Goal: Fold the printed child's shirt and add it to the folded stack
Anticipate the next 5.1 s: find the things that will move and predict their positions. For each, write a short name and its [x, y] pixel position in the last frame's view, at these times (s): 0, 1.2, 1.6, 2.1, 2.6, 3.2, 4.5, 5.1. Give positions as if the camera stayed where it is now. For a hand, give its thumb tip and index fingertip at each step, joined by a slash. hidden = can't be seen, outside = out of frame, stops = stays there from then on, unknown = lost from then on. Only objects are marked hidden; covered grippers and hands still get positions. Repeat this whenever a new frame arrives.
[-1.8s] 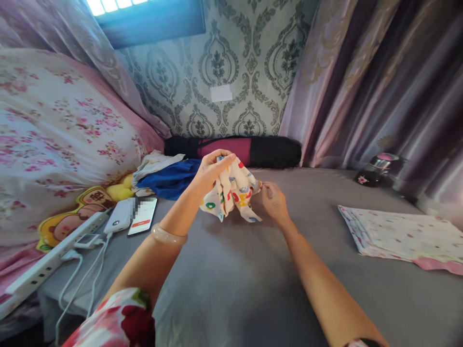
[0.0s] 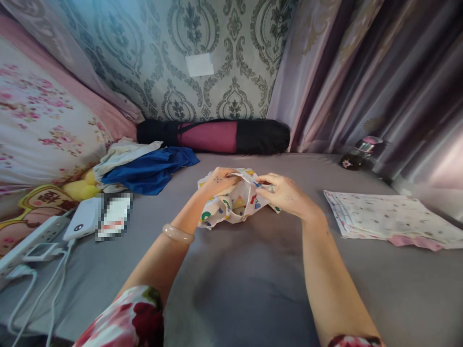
white child's shirt with colorful letter print: [237, 198] [242, 191] [243, 191] [240, 188] [234, 183] [242, 162] [218, 232] [240, 238]
left hand: [240, 180]/[241, 183] [233, 194]/[224, 193] [227, 201]/[226, 195] [204, 186]/[206, 183] [152, 133]/[147, 126] [178, 86]/[182, 88] [61, 34]/[89, 68] [213, 169]/[214, 170]
right hand: [260, 189]/[253, 182] [266, 177]/[264, 179] [267, 176]/[266, 178] [281, 171]/[276, 171] [325, 127]/[310, 129] [320, 81]/[311, 95] [329, 74]/[319, 86] [261, 172]/[263, 174]

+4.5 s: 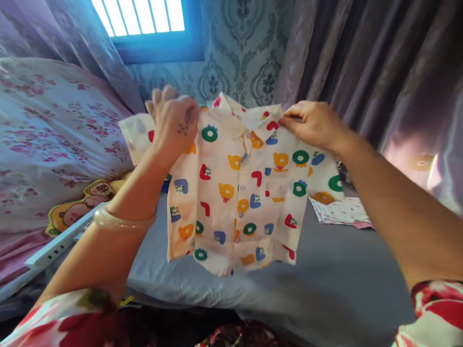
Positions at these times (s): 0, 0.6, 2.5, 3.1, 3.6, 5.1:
white child's shirt with colorful letter print: [235, 188] [243, 224] [243, 214] [243, 214] [242, 215] [243, 210]
left hand: [201, 109]/[197, 115] [223, 174]/[223, 176] [210, 178]/[205, 180] [207, 179]/[205, 181] [205, 181]/[202, 184] [202, 182]/[200, 183]
right hand: [278, 120]/[278, 123] [259, 176]/[260, 180] [270, 181]/[277, 182] [284, 181]/[284, 183] [284, 184]/[286, 186] [250, 184]/[252, 179]

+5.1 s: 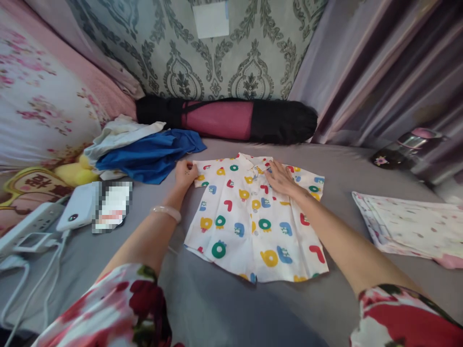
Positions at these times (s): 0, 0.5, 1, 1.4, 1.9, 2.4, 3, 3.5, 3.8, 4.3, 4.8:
white child's shirt with colorful letter print: [253, 212] [252, 212] [253, 214] [257, 216] [258, 216] [258, 214] [261, 220] stops
left hand: [195, 165]/[193, 166] [195, 181]/[189, 179] unknown
right hand: [265, 172]/[269, 163] [288, 227]/[285, 206] [292, 237]/[284, 223] [277, 276]/[269, 267] [278, 273]/[273, 268] [271, 270]/[272, 275] [276, 283]/[277, 293] [316, 237]/[322, 254] [309, 253]/[322, 260] [308, 228]/[304, 209] [299, 211]/[297, 195]

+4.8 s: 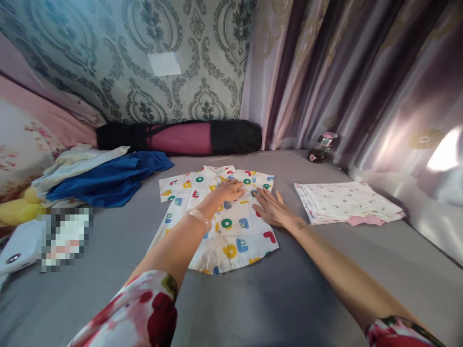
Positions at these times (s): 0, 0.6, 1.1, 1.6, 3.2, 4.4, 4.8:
left hand: [246, 189]/[244, 184] [247, 183]/[246, 180] [271, 188]/[267, 185] [265, 185]/[266, 182] [221, 184]/[226, 175] stops
right hand: [254, 205]/[253, 192] [273, 191]/[268, 182] [278, 192]/[278, 174] [284, 190]/[280, 181] [243, 217]/[239, 200] [233, 187]/[231, 181] [233, 178]/[233, 173]

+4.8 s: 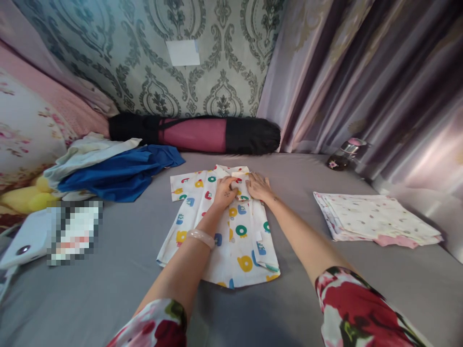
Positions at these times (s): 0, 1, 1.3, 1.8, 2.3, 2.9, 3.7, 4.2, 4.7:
left hand: [235, 189]/[239, 180] [241, 197]/[249, 197] [242, 197]/[246, 189] [235, 190]/[238, 189] [226, 238]/[217, 206] [205, 233]/[196, 215] [205, 233]/[197, 215] [203, 233]/[196, 217] [201, 234]/[196, 219]
right hand: [247, 181]/[246, 175] [257, 178]/[248, 174] [258, 176]/[251, 173] [240, 178]/[244, 172] [238, 178]/[243, 172] [233, 181]/[239, 174] [239, 178]/[240, 173] [236, 190]/[239, 181] [244, 223]/[246, 205]

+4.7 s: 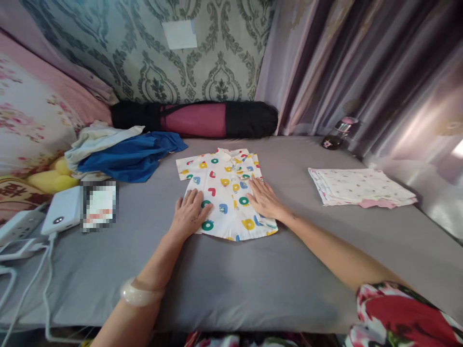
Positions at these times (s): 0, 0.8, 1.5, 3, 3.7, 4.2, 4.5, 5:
white child's shirt with colorful letter print: [228, 193] [228, 193] [228, 193] [219, 196] [217, 196] [219, 194] [220, 198] [233, 197]
left hand: [210, 205]/[204, 194] [205, 201]/[203, 196] [189, 197]/[188, 189] [187, 199]/[184, 202] [184, 198]/[183, 198] [185, 202]/[184, 198] [189, 197]/[186, 191] [195, 191]/[197, 190]
right hand: [247, 195]/[248, 181] [248, 175]/[244, 173] [238, 159]/[242, 154] [194, 165]/[197, 156] [180, 169]/[184, 167] unknown

